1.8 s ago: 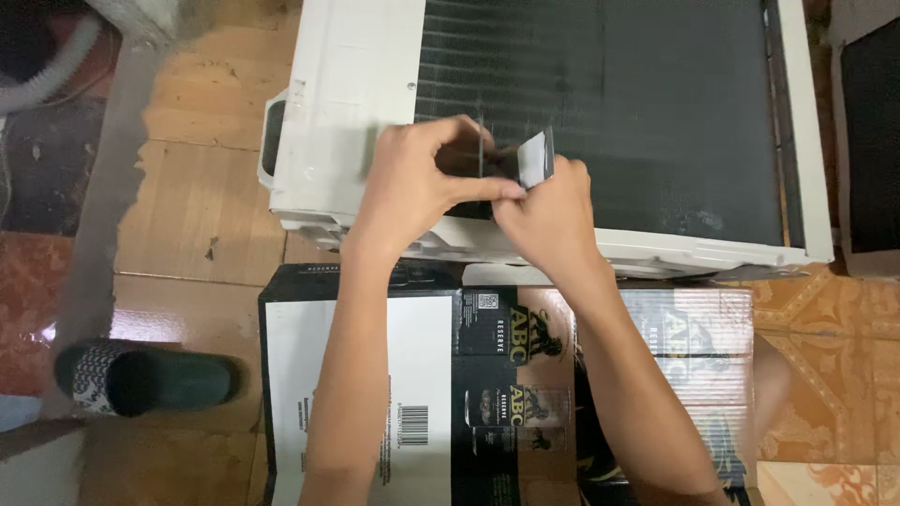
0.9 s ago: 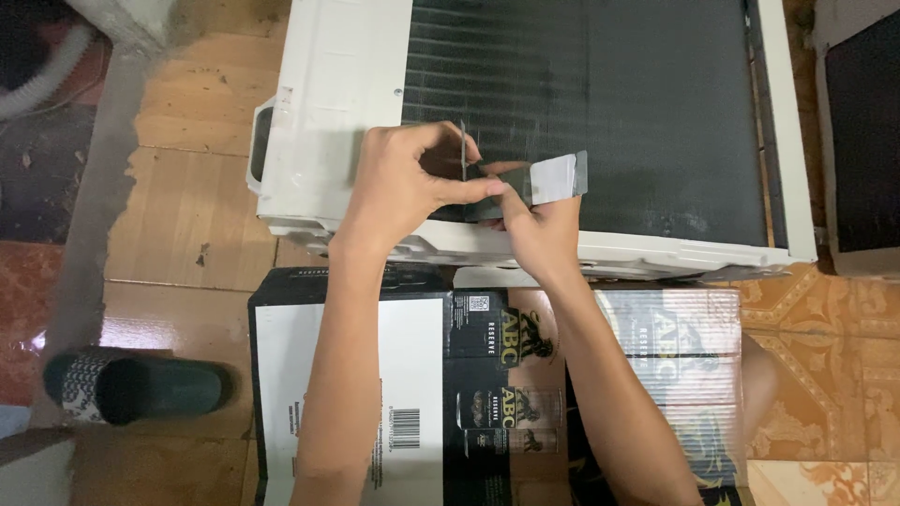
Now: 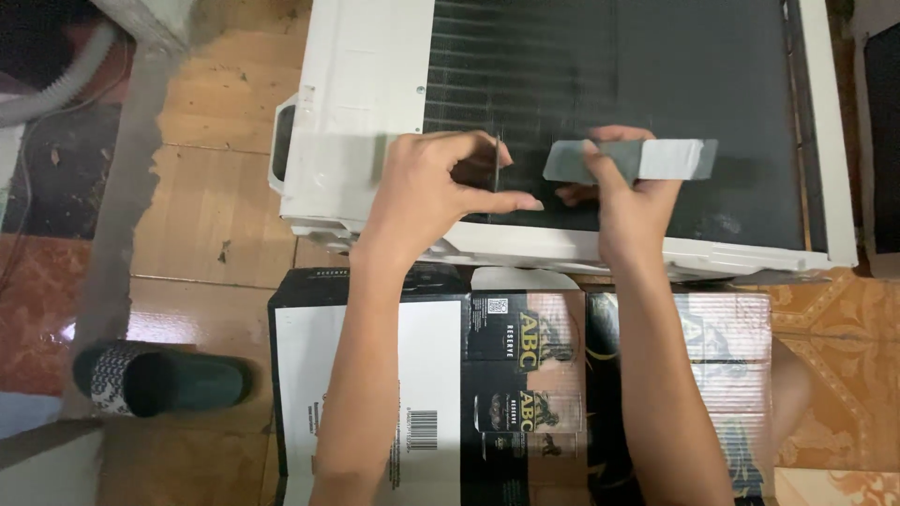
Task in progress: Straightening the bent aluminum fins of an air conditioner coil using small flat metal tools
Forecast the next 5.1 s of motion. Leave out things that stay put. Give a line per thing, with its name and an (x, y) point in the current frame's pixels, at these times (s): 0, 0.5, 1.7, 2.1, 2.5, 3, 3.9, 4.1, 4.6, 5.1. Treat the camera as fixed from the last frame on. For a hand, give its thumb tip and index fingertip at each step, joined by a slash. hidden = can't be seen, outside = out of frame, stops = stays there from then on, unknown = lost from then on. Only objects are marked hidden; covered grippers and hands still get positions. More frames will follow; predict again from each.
flat metal blade with white tape: (630, 160) (621, 165) (561, 182) (560, 183) (532, 158) (530, 160) (547, 182) (548, 181) (562, 174) (593, 168)
thin bare metal plate: (498, 166) (477, 154) (484, 147) (484, 147) (488, 151) (492, 151) (492, 150) (494, 149) (488, 141) (476, 130)
left hand: (534, 217)/(505, 175) (529, 199)/(494, 160) (527, 190)/(503, 151) (525, 189)/(503, 149) (525, 181)/(504, 159) (531, 181)/(500, 165) (522, 191)/(499, 165) (525, 192)/(501, 165) (526, 175)/(503, 134) (510, 157)/(494, 99)
right hand: (588, 147)/(599, 133) (578, 168)/(588, 142) (553, 175)/(539, 157) (551, 175)/(535, 164) (518, 176)/(510, 185) (504, 184)/(519, 209) (533, 165)/(504, 173) (535, 162)/(506, 172) (550, 155)/(523, 164) (584, 143)/(554, 146)

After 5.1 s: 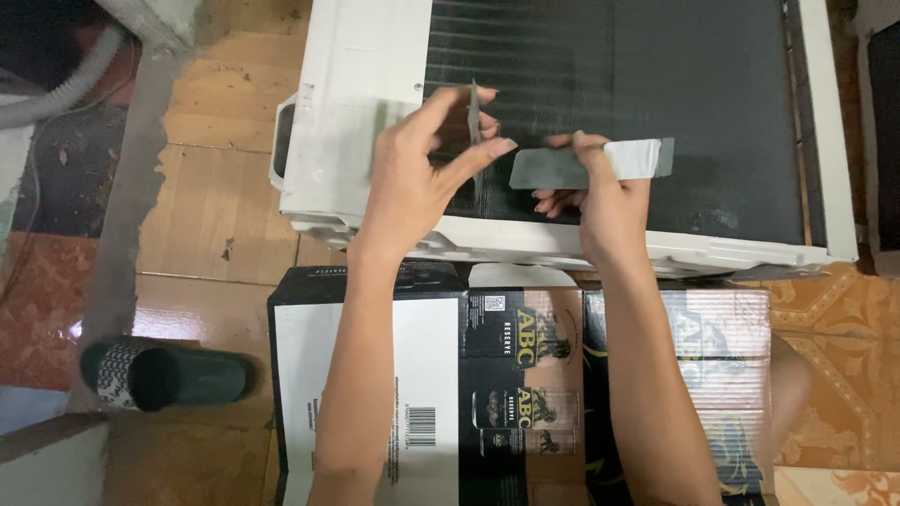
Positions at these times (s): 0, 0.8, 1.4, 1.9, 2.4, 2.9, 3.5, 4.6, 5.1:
flat metal blade with white tape: (592, 164) (568, 168) (562, 168) (560, 168) (555, 167) (567, 164) (575, 168) (557, 167) (551, 164)
left hand: (509, 152)/(493, 94) (511, 152)/(493, 104) (516, 160)/(498, 108) (521, 162)/(505, 112) (522, 164)/(503, 117) (524, 153)/(506, 109) (518, 160)/(501, 103) (520, 168)/(503, 118) (520, 164)/(505, 116)
right hand: (583, 140)/(554, 142) (539, 180)/(553, 150) (531, 175)/(538, 155) (531, 176)/(534, 158) (523, 178)/(528, 160) (543, 172)/(541, 148) (546, 172)/(553, 150) (531, 180)/(531, 163) (523, 179)/(524, 162)

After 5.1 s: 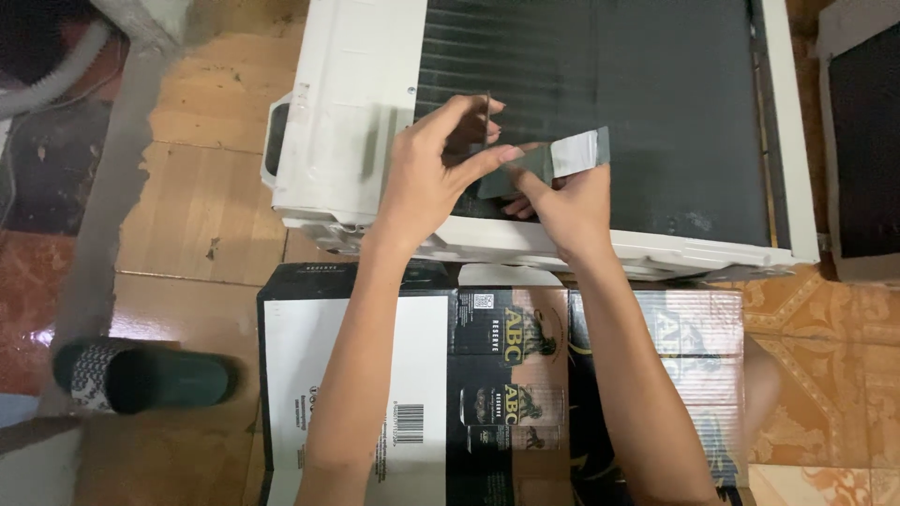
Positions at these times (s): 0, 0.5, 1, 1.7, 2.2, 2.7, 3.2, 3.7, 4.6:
flat metal blade with white tape: (544, 162) (548, 159) (543, 162) (546, 164) (542, 159) (537, 152) (535, 156) (523, 158) (540, 170)
thin bare metal plate: (487, 125) (481, 125) (476, 126) (495, 133) (498, 130) (497, 133) (499, 143) (487, 137) (487, 141)
left hand: (515, 160)/(500, 113) (511, 161)/(496, 113) (508, 158)/(492, 116) (529, 159)/(510, 115) (530, 152)/(510, 113) (530, 155)/(509, 117) (528, 171)/(511, 128) (518, 173)/(504, 131) (521, 174)/(501, 133)
right hand: (517, 176)/(518, 160) (519, 171)/(522, 155) (519, 174)/(522, 159) (522, 159)/(524, 151) (517, 159)/(530, 190) (511, 164)/(534, 201) (515, 171)/(534, 202) (505, 172)/(518, 201) (518, 174)/(505, 168)

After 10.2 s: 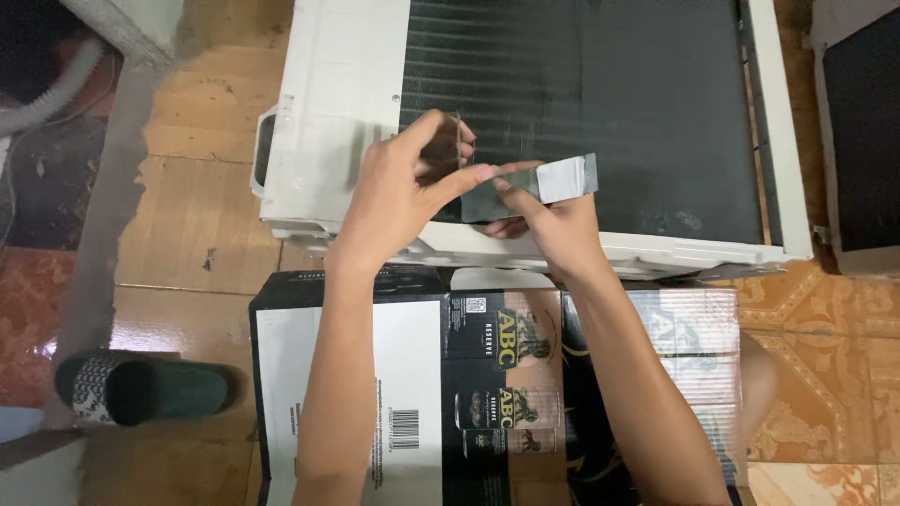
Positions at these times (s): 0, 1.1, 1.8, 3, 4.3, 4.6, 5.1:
flat metal blade with white tape: (530, 188) (564, 185) (542, 178) (513, 150) (503, 142) (508, 156) (507, 155)
right hand: (502, 187)/(499, 174) (542, 170)/(546, 156) (506, 170)/(514, 156) (487, 164)/(482, 154) (468, 175)/(497, 169) (470, 167)/(474, 165) (472, 169)/(480, 172)

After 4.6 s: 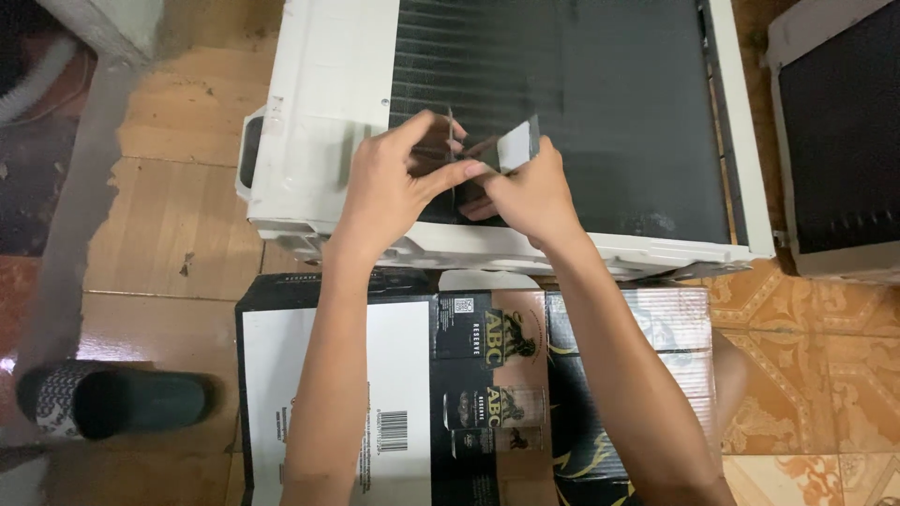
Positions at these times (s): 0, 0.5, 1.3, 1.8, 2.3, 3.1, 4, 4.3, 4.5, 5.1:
flat metal blade with white tape: (501, 155) (500, 154) (497, 158) (492, 164) (490, 159) (513, 193) (517, 197) (517, 198) (518, 197) (532, 187)
left hand: (486, 169)/(464, 140) (490, 168)/(468, 138) (490, 172)/(468, 141) (487, 172)/(465, 142) (488, 181)/(462, 144) (488, 186)/(466, 150) stops
right hand: (464, 164)/(466, 163) (466, 167)/(472, 170) (484, 181)/(481, 179) (459, 184)/(465, 199) (464, 194)/(479, 197) (486, 189)/(479, 185) (489, 191)/(481, 185) (490, 196)/(485, 188) (488, 193)/(484, 185) (507, 184)/(501, 174)

